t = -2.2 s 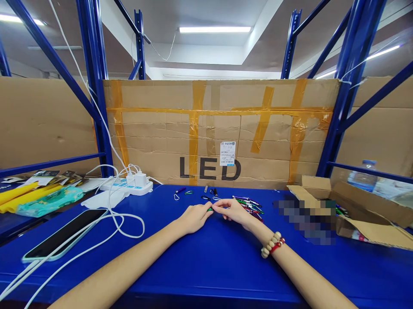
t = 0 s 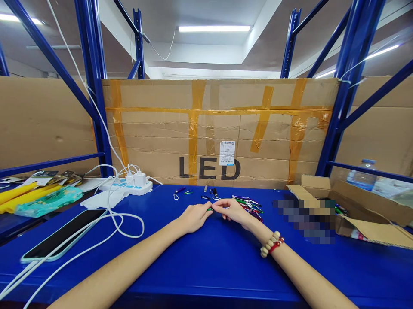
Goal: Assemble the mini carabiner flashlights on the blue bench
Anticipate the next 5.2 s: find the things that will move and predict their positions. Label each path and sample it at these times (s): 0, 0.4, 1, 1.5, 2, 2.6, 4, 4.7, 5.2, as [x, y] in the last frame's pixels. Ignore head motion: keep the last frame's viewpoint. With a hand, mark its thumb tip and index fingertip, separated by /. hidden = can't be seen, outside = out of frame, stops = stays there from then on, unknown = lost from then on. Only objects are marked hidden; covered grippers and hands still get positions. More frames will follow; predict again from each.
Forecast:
green mini flashlight body: [210, 209] [210, 207] [206, 201] [208, 205] [213, 212] [214, 223] [210, 222] stops
left hand: [212, 212]/[211, 211] [211, 209]/[212, 208] [208, 203]/[210, 203] [212, 205]/[211, 202] [216, 212]/[215, 209] [216, 224]/[213, 223] stops
right hand: [211, 206]/[212, 210] [212, 203]/[212, 206] [213, 204]/[214, 206] [218, 211]/[217, 210] [218, 214]/[215, 212] [217, 218]/[214, 217] [213, 222]/[211, 217] [213, 221]/[212, 216] [214, 215]/[211, 214]

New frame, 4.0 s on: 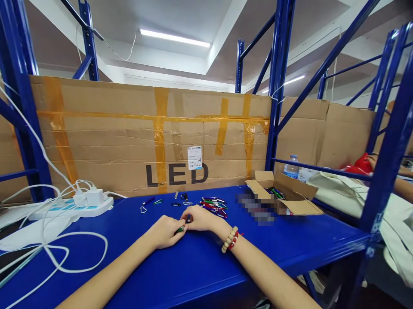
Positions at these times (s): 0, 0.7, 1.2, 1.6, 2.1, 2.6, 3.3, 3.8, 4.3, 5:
green mini flashlight body: [180, 230] [180, 229] [180, 228] [180, 228] [178, 224] [176, 221] [175, 219] [176, 217] [180, 217] [179, 214]
left hand: [185, 227]/[181, 232] [184, 227]/[181, 231] [185, 227]/[183, 229] [185, 226]/[182, 229] [183, 221]/[178, 225] [181, 219]/[178, 223] [179, 218]/[174, 227] [180, 218]/[176, 223] [184, 220]/[180, 220] [179, 216]/[180, 217]
right hand: [183, 229]/[181, 224] [184, 228]/[182, 223] [184, 221]/[181, 221] [184, 219]/[180, 219] [187, 214]/[185, 211] [184, 210]/[184, 209] [180, 208]/[179, 209] [178, 214]/[178, 215] [182, 215]/[187, 221] [178, 213]/[181, 215]

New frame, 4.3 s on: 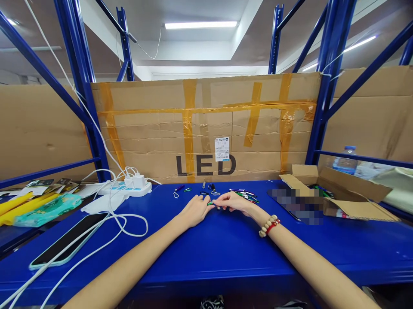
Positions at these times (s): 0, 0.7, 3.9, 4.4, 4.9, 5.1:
green mini flashlight body: [210, 204] [209, 202] [228, 222] [223, 214] [220, 208] [218, 206]
left hand: [214, 207]/[210, 207] [209, 203]/[210, 204] [226, 224]/[230, 225] unknown
right hand: [213, 202]/[217, 208] [210, 200]/[212, 203] [182, 207]/[183, 206] [147, 224]/[160, 212] [162, 207]/[168, 211] [194, 189]/[198, 198]

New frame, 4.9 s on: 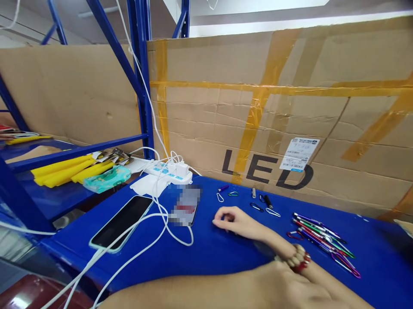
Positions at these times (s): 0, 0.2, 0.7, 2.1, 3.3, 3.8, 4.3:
green mini flashlight body: [306, 261] [302, 255] [281, 241] [282, 246] [281, 262] [283, 252] [282, 253]
small flashlight end cap: hidden hidden hidden [295, 246] [292, 260] [296, 252] [298, 254]
right hand: [214, 221]/[217, 225] [262, 213]/[259, 221] [293, 243]/[286, 244] [298, 242]/[287, 239] [291, 263]/[292, 268] [301, 253]/[298, 260] [303, 257]/[296, 256]

